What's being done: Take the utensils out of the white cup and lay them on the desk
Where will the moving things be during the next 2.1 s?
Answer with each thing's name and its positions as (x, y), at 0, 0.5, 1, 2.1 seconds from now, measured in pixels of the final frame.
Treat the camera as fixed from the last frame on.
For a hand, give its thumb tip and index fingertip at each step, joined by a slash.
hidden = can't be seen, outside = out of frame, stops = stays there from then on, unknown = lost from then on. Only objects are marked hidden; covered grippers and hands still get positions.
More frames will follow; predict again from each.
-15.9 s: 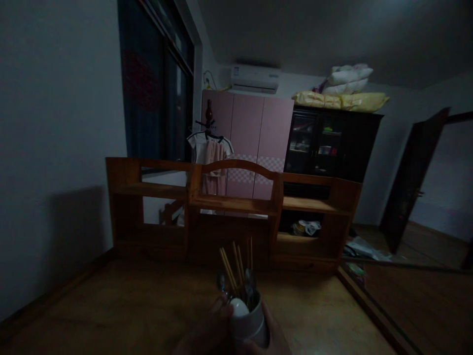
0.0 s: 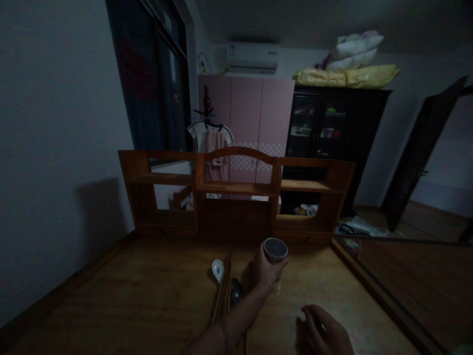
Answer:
bunch of wooden chopsticks: (223, 292) (223, 292) (223, 292) (226, 282)

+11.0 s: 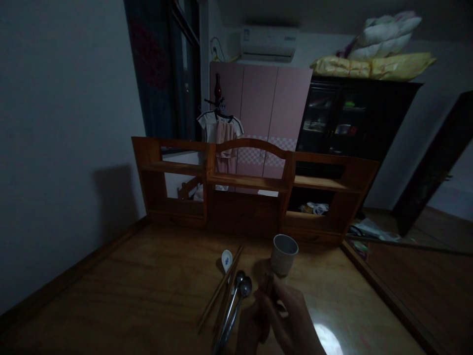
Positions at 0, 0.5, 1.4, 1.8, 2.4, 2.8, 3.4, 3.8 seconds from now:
bunch of wooden chopsticks: (266, 299) (270, 294) (252, 289) (252, 292) (256, 293) (259, 293) stops
left hand: (268, 293)/(275, 319) (270, 307)/(275, 304) (253, 306)/(257, 292) (252, 308)/(256, 292) (261, 313)/(261, 300) (260, 314)/(262, 300) (254, 316)/(265, 299) (256, 313)/(266, 301)
right hand: (265, 296)/(261, 297) (273, 287)/(266, 271) (256, 287)/(254, 274) (254, 289)/(253, 284) (260, 293)/(258, 289) (260, 294)/(261, 296) (262, 293)/(263, 298) (262, 294)/(263, 302)

